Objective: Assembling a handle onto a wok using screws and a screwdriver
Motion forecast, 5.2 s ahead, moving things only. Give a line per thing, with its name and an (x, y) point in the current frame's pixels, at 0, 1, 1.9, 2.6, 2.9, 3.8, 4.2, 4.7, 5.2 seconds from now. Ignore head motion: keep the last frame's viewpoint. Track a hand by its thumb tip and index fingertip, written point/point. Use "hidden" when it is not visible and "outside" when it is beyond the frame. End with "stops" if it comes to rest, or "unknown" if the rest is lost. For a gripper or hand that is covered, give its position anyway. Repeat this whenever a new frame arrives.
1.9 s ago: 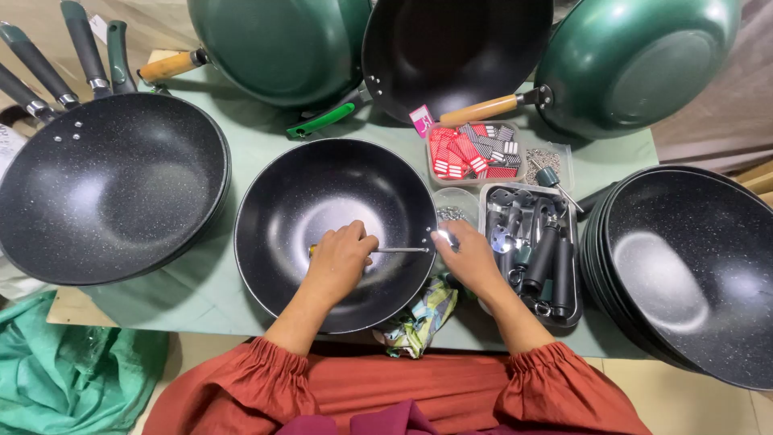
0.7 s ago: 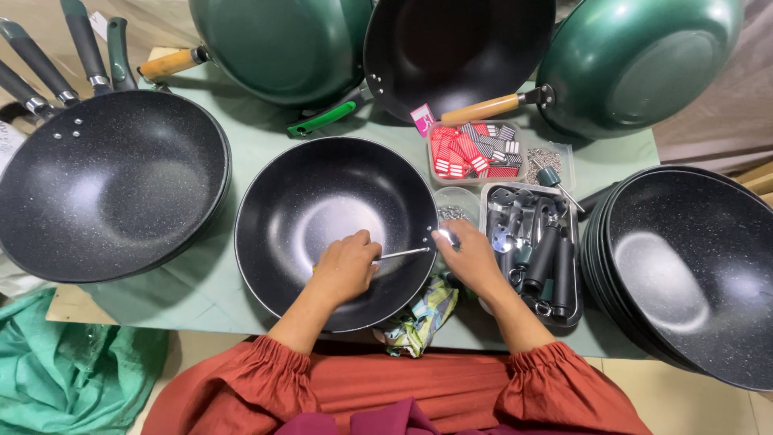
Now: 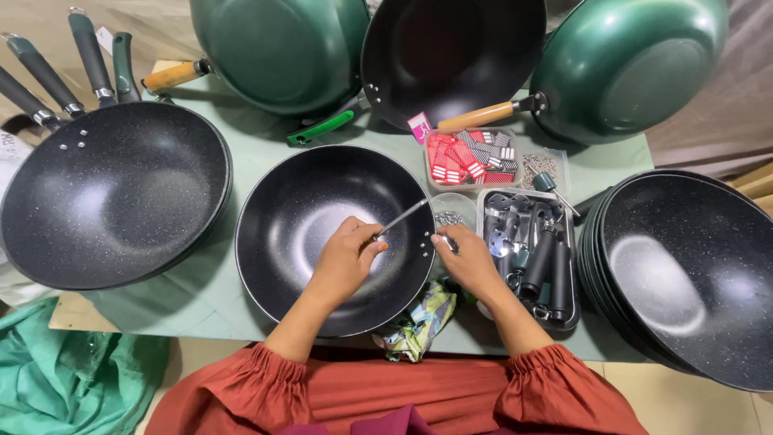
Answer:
yellow-handled screwdriver: (384, 230) (508, 246) (521, 256) (523, 254) (526, 262) stops
black wok handle: (539, 262) (539, 262) (539, 262) (539, 262) (536, 260) (528, 258) (526, 257) (520, 245) (454, 276)
left hand: (384, 244)/(383, 233) (508, 263)/(504, 240) (508, 266)/(511, 244) (521, 283)/(517, 257) (519, 283)/(519, 258) (513, 284)/(516, 263) (514, 286)/(513, 260) (490, 267)/(486, 240) (449, 289)/(442, 261)
right hand: (435, 237)/(434, 233) (512, 245)/(511, 231) (555, 234)/(547, 221) (531, 248)/(535, 226) (541, 250)/(540, 227) (552, 257)/(546, 251) (550, 257)/(554, 238) (530, 242)/(565, 209) (447, 286)/(440, 258)

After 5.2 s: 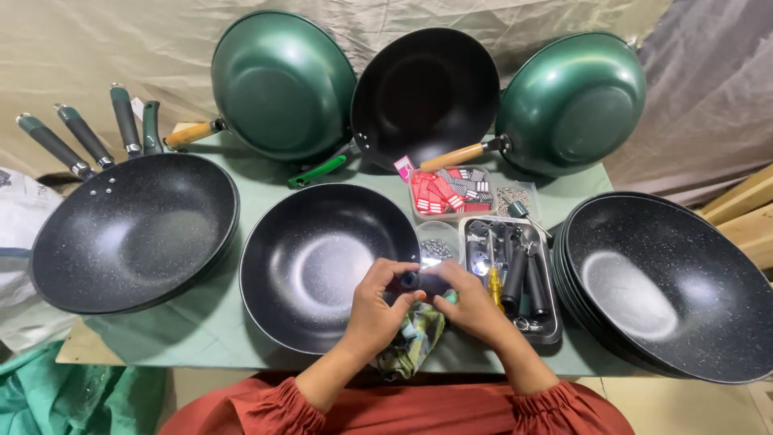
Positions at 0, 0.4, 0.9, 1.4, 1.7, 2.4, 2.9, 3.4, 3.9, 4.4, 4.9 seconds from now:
black wok handle: (431, 283) (430, 279) (487, 270) (477, 267) (476, 266) (478, 266) (471, 264) (474, 264) stops
left hand: (426, 292)/(418, 267) (421, 284)/(409, 260) (424, 283)/(419, 259) (433, 280)/(431, 251) (440, 276)/(440, 257) (440, 270)/(436, 255) (440, 272)/(436, 254) (438, 276)/(435, 254) (432, 277)/(431, 260) stops
right hand: (429, 300)/(421, 272) (429, 296)/(423, 269) (490, 285)/(488, 262) (482, 283)/(479, 259) (481, 282)/(478, 258) (480, 282)/(475, 260) (470, 277)/(461, 257) (476, 275)/(464, 257) (481, 280)/(468, 261) (475, 281)/(466, 262) (480, 275)/(466, 262)

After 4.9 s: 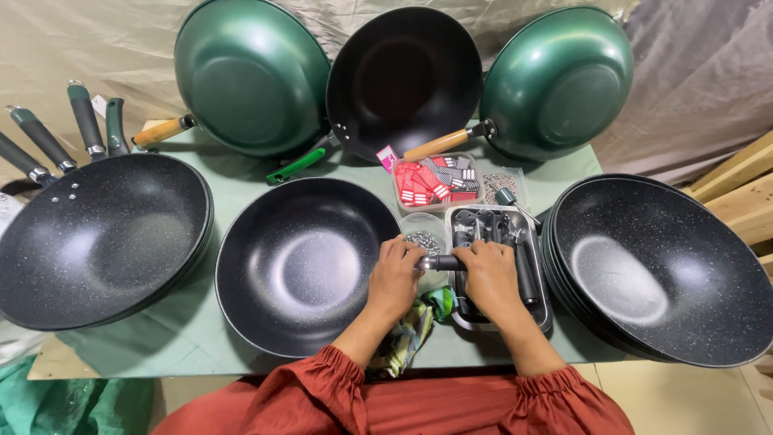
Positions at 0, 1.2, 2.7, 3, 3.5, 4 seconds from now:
right hand: (470, 269)/(455, 255) (457, 278)/(451, 256) (456, 279)/(449, 259) (468, 279)/(461, 259) (453, 277)/(445, 258) (470, 278)/(461, 259)

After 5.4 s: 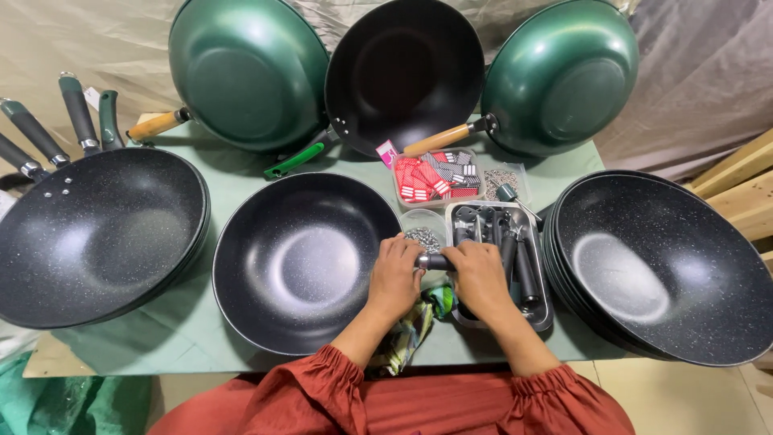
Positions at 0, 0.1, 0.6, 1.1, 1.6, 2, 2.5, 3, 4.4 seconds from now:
right hand: (451, 274)/(444, 254) (451, 274)/(443, 253) (458, 274)/(445, 254) (467, 273)/(454, 255) (463, 273)/(450, 253) (453, 276)/(441, 255) (452, 277)/(442, 255) (463, 276)/(448, 255) (450, 277)/(442, 255)

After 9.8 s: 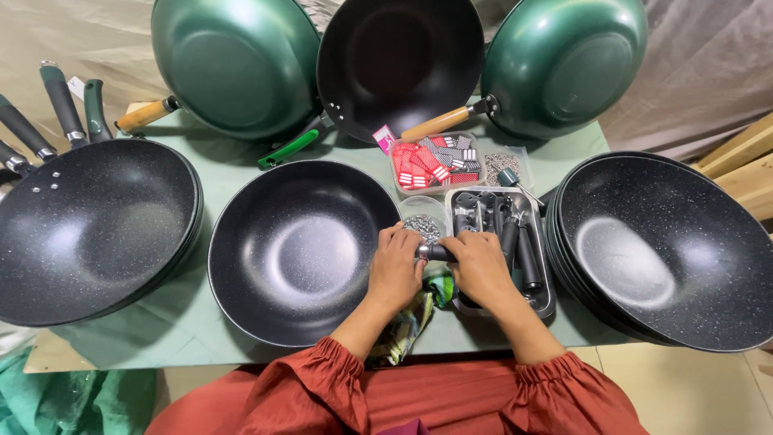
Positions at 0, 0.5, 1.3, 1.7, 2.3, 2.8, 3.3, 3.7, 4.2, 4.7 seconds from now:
right hand: (452, 267)/(442, 245) (456, 266)/(447, 244) (451, 265)/(443, 245) (456, 265)/(450, 242) (451, 267)/(444, 245) (452, 265)/(445, 244) (448, 267)/(444, 244) (456, 264)/(453, 244) (453, 264)/(451, 240) (527, 235)/(511, 224)

